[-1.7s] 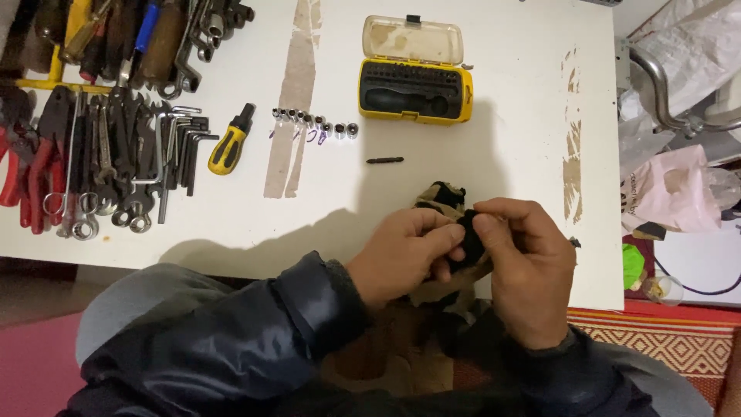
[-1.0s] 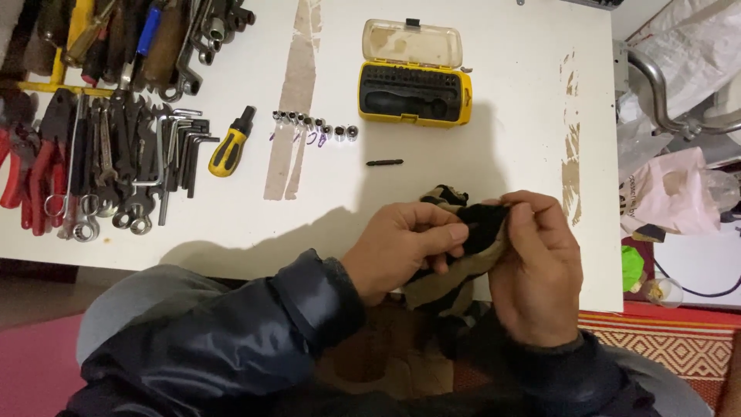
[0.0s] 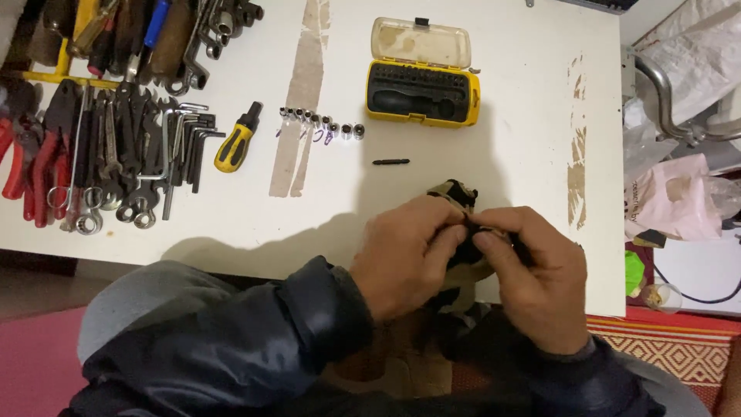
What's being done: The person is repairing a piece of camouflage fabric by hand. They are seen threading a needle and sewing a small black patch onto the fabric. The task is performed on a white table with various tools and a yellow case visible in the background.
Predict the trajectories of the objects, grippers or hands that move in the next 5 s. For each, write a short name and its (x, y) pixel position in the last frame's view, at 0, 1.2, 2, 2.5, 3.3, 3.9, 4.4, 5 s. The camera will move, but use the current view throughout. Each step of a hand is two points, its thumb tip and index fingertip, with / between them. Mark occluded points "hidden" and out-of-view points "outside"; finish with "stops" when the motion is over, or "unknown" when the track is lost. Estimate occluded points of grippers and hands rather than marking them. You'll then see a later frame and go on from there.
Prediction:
black and tan camouflage cloth: (461, 266) (457, 263) (453, 263) (449, 269) (448, 280) (453, 275) (453, 280) (446, 287)
left hand: (458, 232)/(463, 229) (461, 223)/(454, 236) (448, 206)/(458, 204) (460, 230)/(454, 217) (459, 239)/(453, 236) (456, 239)/(458, 242) (459, 241)/(458, 247) (466, 245)/(458, 245)
right hand: (486, 235)/(478, 221) (500, 224)/(497, 199) (487, 228)/(480, 221) (480, 234)/(475, 227) (479, 241)/(472, 232) (476, 243)/(465, 246) (480, 247)/(470, 254) (484, 249)/(478, 244)

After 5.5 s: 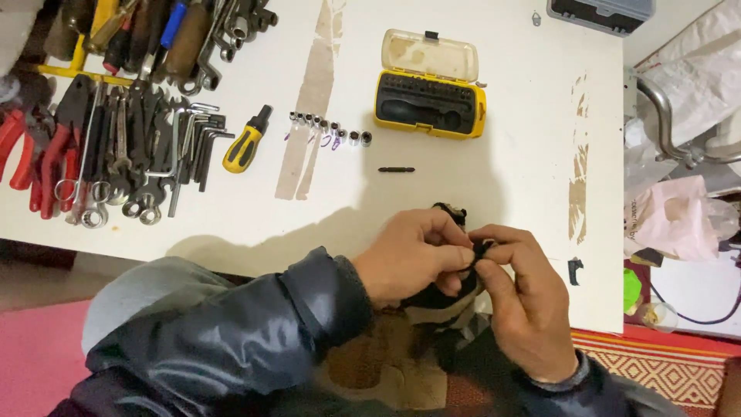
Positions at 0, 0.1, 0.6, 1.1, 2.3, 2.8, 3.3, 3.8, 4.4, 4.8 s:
left hand: (471, 254)/(465, 250) (469, 252)/(466, 252) (466, 252)/(467, 251) (461, 247)/(466, 242) (468, 240)/(471, 236) (471, 227)/(458, 248) (469, 253)/(472, 248) (472, 254)/(468, 255) (466, 255)/(463, 252) (461, 257)/(467, 253)
right hand: (487, 261)/(480, 267) (486, 261)/(487, 257) (490, 255)/(484, 267) (483, 253)/(484, 255) (492, 255)/(489, 245) (491, 252)/(484, 256) (485, 255)/(492, 280) (480, 265)/(478, 262) (479, 263)/(475, 260) (483, 265)/(479, 276)

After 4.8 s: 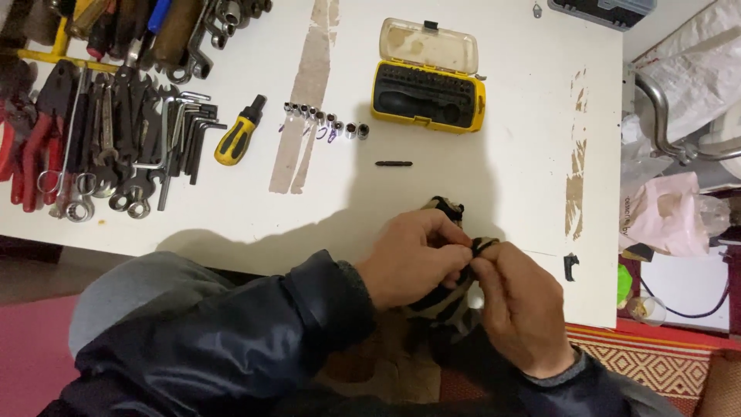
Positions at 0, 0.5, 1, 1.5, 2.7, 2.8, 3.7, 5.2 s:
black and tan camouflage cloth: (445, 297) (441, 298) (439, 281) (445, 270) (434, 257) (435, 265) (439, 291) (421, 295)
left hand: (460, 254)/(465, 249) (461, 249)/(463, 247) (451, 224)/(460, 219) (460, 216)/(452, 228) (456, 204)/(470, 198) (468, 211)/(488, 202) (460, 233)/(465, 239) (443, 223)/(446, 238)
right hand: (481, 262)/(477, 272) (480, 260)/(478, 264) (501, 246)/(505, 247) (528, 233)/(527, 234) (496, 228)/(497, 222) (490, 235)/(493, 225) (489, 248)/(483, 262) (467, 234)/(468, 271)

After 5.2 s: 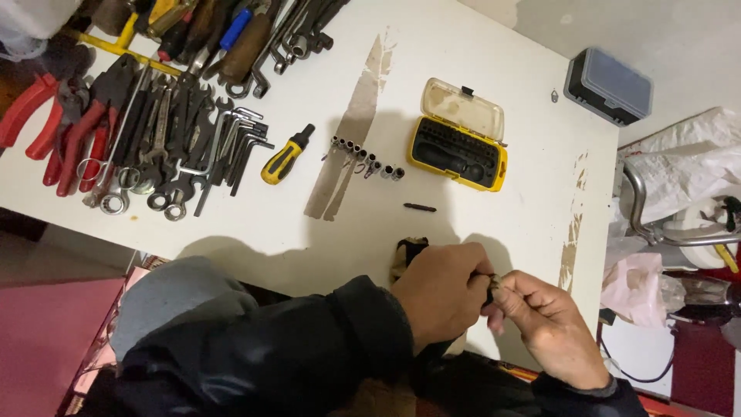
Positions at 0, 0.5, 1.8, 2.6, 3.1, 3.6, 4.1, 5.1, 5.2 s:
black and tan camouflage cloth: (452, 338) (455, 313) (411, 231) (399, 248) stops
small dark screwdriver bit: hidden (498, 265) (481, 248) (508, 144) (490, 134) (492, 134) hidden hidden hidden
left hand: (479, 275)/(478, 289) (489, 263)/(492, 269) (482, 253)/(470, 259) (488, 281)/(472, 282) (493, 285)/(472, 283) (492, 294)/(473, 286) (493, 298)/(471, 290) (478, 287)/(466, 296) (455, 290)/(459, 295)
right hand: (495, 288)/(492, 320) (506, 271)/(510, 266) (487, 255)/(482, 250) (518, 143)/(519, 138) (493, 128)/(494, 129) (499, 131)/(492, 133) (485, 135)/(500, 138) (482, 228)/(483, 228) (482, 224)/(482, 225)

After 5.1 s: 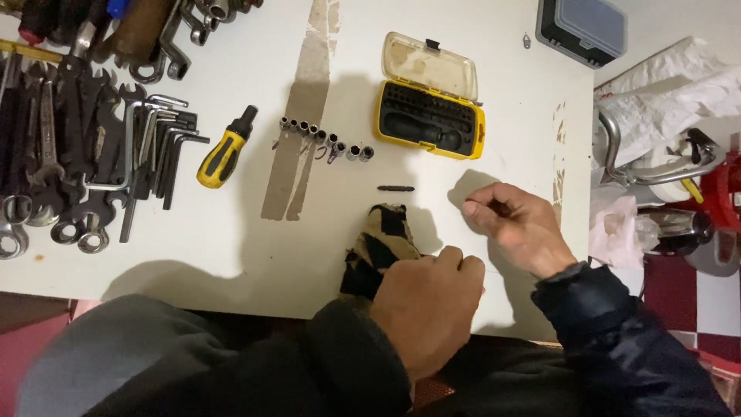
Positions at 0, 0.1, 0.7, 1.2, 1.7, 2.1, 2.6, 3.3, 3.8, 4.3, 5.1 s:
black and tan camouflage cloth: (380, 250) (378, 250) (371, 244) (495, 280) (523, 249) (515, 243) (513, 243) (515, 257) (553, 246) (514, 307) (527, 281)
small dark screwdriver bit: hidden hidden hidden hidden hidden hidden hidden hidden hidden (479, 252) (499, 235)
left hand: (472, 282)/(459, 295) (446, 288)/(452, 293) (450, 224)/(441, 210) (460, 208)/(451, 207) (419, 107)/(414, 110) (423, 104)/(420, 104) (436, 104)/(428, 108) (446, 91)/(438, 97) (496, 202)/(504, 203) (493, 261)/(491, 266) (492, 232)/(486, 242)
right hand: (467, 209)/(467, 208) (465, 204)/(465, 205) (423, 313)/(424, 249) (546, 264)/(532, 242) (500, 287)/(513, 281) (506, 289)/(498, 283) (502, 288)/(497, 281) (520, 259)/(531, 264) (574, 230)/(571, 241) (531, 276)/(511, 270) (552, 246)/(556, 222)

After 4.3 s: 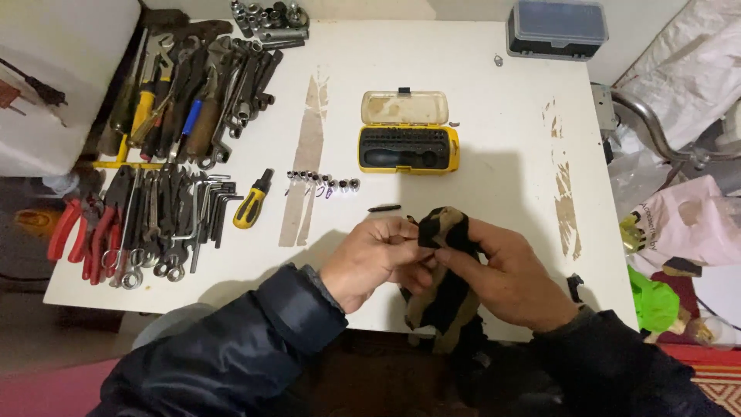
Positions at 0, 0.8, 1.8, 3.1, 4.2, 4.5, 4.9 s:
black and tan camouflage cloth: (447, 284) (454, 258) (442, 277) (442, 282) (433, 275) (433, 277) (439, 261)
small dark screwdriver bit: (415, 241) (423, 222) hidden hidden hidden hidden (429, 226)
left hand: (428, 247)/(429, 252) (414, 220)/(415, 231) (424, 248)/(424, 244) (441, 268)/(425, 265) (420, 243)/(417, 253) (430, 244)/(429, 264) (418, 224)/(420, 231)
right hand: (443, 250)/(432, 249) (467, 223)/(471, 202) (448, 252)/(444, 239) (454, 243)/(455, 227) (445, 244)/(434, 243) (448, 243)/(441, 246) (477, 217)/(463, 218)

